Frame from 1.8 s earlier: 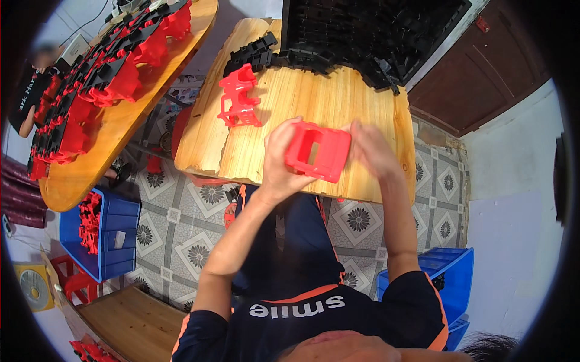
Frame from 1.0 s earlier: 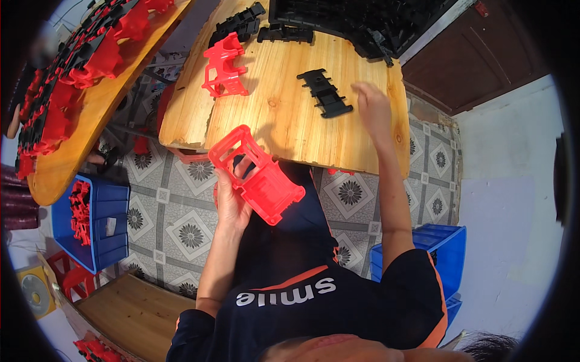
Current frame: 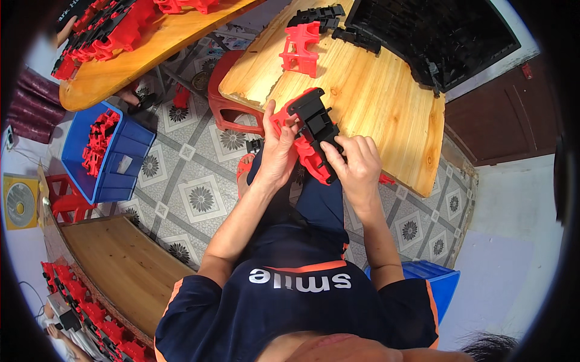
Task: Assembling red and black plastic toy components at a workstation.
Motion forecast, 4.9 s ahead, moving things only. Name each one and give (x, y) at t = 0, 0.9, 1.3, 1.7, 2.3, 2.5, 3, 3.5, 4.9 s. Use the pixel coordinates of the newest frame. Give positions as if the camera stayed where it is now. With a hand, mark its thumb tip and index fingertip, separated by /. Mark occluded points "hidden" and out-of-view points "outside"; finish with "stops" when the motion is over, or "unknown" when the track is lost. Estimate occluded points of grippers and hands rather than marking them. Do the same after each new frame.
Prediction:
red plastic toy car body: (301, 145) (212, 96) (165, 31) (162, 16) (174, 11) stops
black plastic toy chassis: (316, 129) (211, 101) (157, 18) (154, 2) outside stops
red plastic toy car body: (301, 49) (301, 49) (301, 49) (301, 49) (291, 94) (293, 110) (276, 135) (277, 132) (262, 107)
black plastic toy chassis: (356, 40) (356, 40) (356, 40) (356, 40) (356, 40) (355, 38) (372, 80) (361, 98) (259, 112)
left hand: (284, 126)/(272, 102) (196, 91)/(168, 75) (190, 27)/(146, 13) (193, 6)/outside (301, 120)/(265, 60) (308, 115)/(263, 74) (254, 124)/(253, 110) (248, 121)/(254, 107) (229, 108)/(190, 97)
right hand: (325, 147)/(339, 141) (244, 117)/(250, 59) outside/(196, 6) (276, 5)/(282, 2) (326, 69)/(317, 72) (361, 26)/(372, 28) (380, 92)/(385, 83) (370, 91)/(365, 83) (284, 140)/(274, 98)

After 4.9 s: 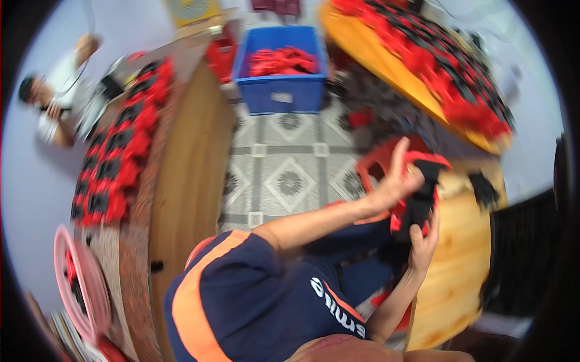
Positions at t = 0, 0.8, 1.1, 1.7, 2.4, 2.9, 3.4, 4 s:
red plastic toy car body: (415, 195) (183, 59) hidden hidden hidden hidden hidden hidden
black plastic toy chassis: (420, 197) (173, 53) hidden hidden hidden hidden hidden hidden
left hand: (420, 178)/(403, 140) (175, 43)/(169, 62) (214, 20)/(208, 26) (441, 280)/(455, 273) (438, 286)/(454, 280) (348, 321)/(350, 319) (403, 286)/(392, 296) (394, 297)/(384, 303)
right hand: (419, 228)/(432, 200) (384, 250)/(387, 243) (359, 242)/(363, 234) (372, 304)/(377, 301) (430, 300)/(436, 310) (458, 276)/(466, 285) (469, 264)/(474, 273) (465, 261)/(474, 265)

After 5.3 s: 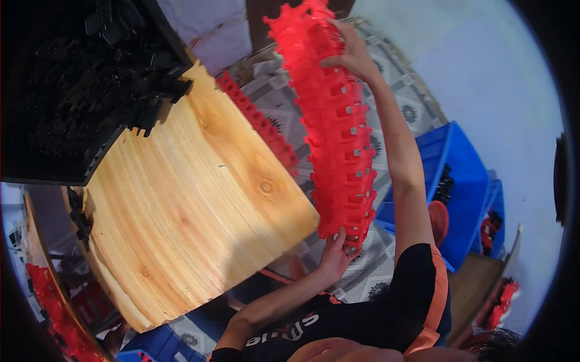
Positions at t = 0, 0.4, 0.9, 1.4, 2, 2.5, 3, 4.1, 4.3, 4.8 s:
long stack of red car bodies: (333, 127) (475, 173) outside outside (152, 254) (148, 231) (148, 241) (140, 261) (137, 266) (136, 275)
black plastic toy chassis: hidden hidden (81, 228) (81, 228) (81, 228) (81, 228) (81, 228) (81, 228) (82, 240) (78, 243)
left hand: (340, 228)/(345, 227) (391, 282)/(386, 258) outside/(224, 348) outside (96, 304)/(94, 298) (88, 266)/(90, 263) (170, 283)/(132, 274) (194, 283)/(160, 278) (195, 286)/(163, 285) (140, 290)/(110, 285)

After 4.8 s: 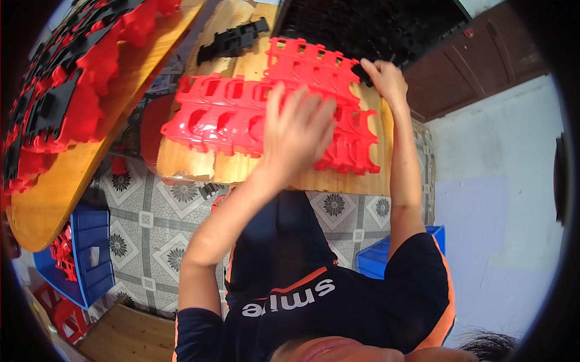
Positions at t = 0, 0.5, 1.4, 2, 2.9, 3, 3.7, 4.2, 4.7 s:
red plastic toy car body: hidden (367, 75) (228, 171) (249, 189) (232, 178) (251, 181) (22, 187) (14, 209) (14, 209)
black plastic toy chassis: (222, 48) (222, 48) (230, 45) (267, 191) (236, 181) (252, 186) hidden hidden hidden
left hand: (331, 130)/(330, 102) (355, 100)/(327, 58) (208, 195)/(194, 160) (255, 212)/(219, 159) (201, 176)/(203, 151) (246, 192)/(205, 157) unknown
right hand: (362, 60)/(370, 73) (385, 96)/(380, 94) (242, 39)/(241, 31) (299, 216)/(284, 217) (272, 206)/(251, 143) (281, 226)/(264, 155) (301, 193)/(291, 169) (306, 32)/(305, 31) (320, 75)/(323, 78)

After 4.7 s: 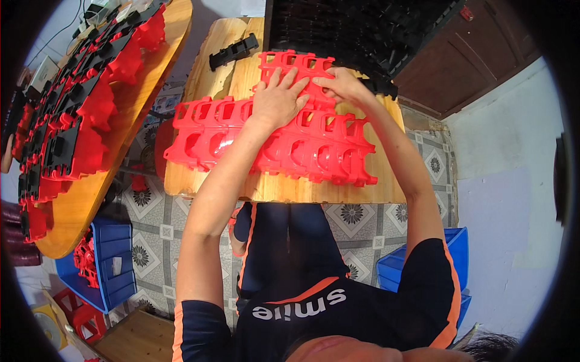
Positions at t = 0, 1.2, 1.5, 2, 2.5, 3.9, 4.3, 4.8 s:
red plastic toy car body: (324, 81) (212, 175) (231, 181) (243, 191) (234, 180) (25, 241) (27, 214) (26, 202)
black plastic toy chassis: (234, 52) (222, 49) (230, 191) (238, 209) (226, 197) hidden (16, 226) (14, 215)
row of red and black toy cars: hidden hidden hidden hidden hidden (21, 179) (21, 182) (23, 163)
left hand: (309, 99)/(304, 76) (160, 186)/(181, 161) (187, 178)/(201, 162) (217, 198)/(191, 164) (201, 184)/(192, 159) unknown
right hand: (316, 82)/(319, 85) (233, 43)/(224, 38) (268, 202)/(239, 204) (257, 208)/(232, 201) (245, 153)/(228, 123) unknown

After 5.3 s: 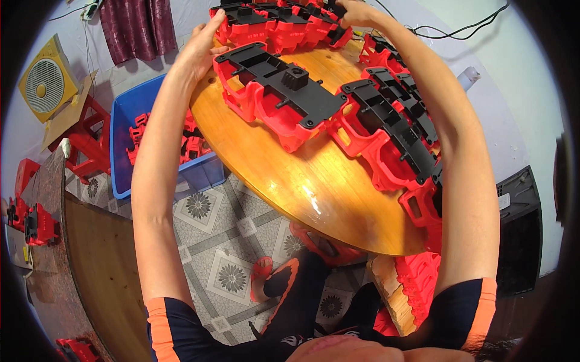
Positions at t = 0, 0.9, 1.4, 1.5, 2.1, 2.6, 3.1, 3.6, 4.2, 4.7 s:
red plastic toy car body: (422, 206) (422, 206) (422, 206) (422, 206) (422, 206) (422, 206) (422, 206) (434, 204) (370, 135) (369, 137)
black plastic toy chassis: (454, 203) (454, 203) (454, 203) (454, 203) (454, 203) (454, 203) (454, 203) (451, 196) (385, 117) (380, 115)
red plastic toy car body: (275, 104) (275, 104) (275, 104) (278, 103) (248, 80) (244, 91) (303, 87) stops
black plastic toy chassis: (283, 81) (283, 81) (283, 81) (291, 79) (247, 52) (246, 63) (309, 59) stops
row of red and black toy cars: (304, 25) (313, 27) (321, 24) stops
red and black toy car: (382, 134) (382, 134) (382, 134) (382, 134) (382, 134) (337, 77) (371, 82) stops
red and black toy car: hidden hidden hidden hidden hidden (408, 113) (420, 107) (411, 102) (423, 104) (423, 104)
cluster of red and black toy cars: hidden hidden (471, 182) (471, 182) (471, 182) (471, 182) (471, 182) (471, 182) (471, 182) (446, 158)
left hand: (223, 12)/(207, 28) (232, 25)/(224, 19) (294, 138)/(276, 76) (291, 136)/(274, 73) (257, 100)/(228, 45) (249, 107)/(221, 54) (415, 221)/(420, 149) (439, 245)/(454, 192) (385, 163)/(387, 99) (442, 204)/(462, 187)
right hand: (328, 21)/(333, 6) (358, 23)/(356, 27) (404, 70)/(409, 56) (403, 71)/(404, 55) (428, 187)/(409, 108) (346, 89)/(329, 45) (439, 130)/(433, 92) (408, 111)/(408, 74) (476, 128)/(475, 104) (475, 144)/(469, 144)

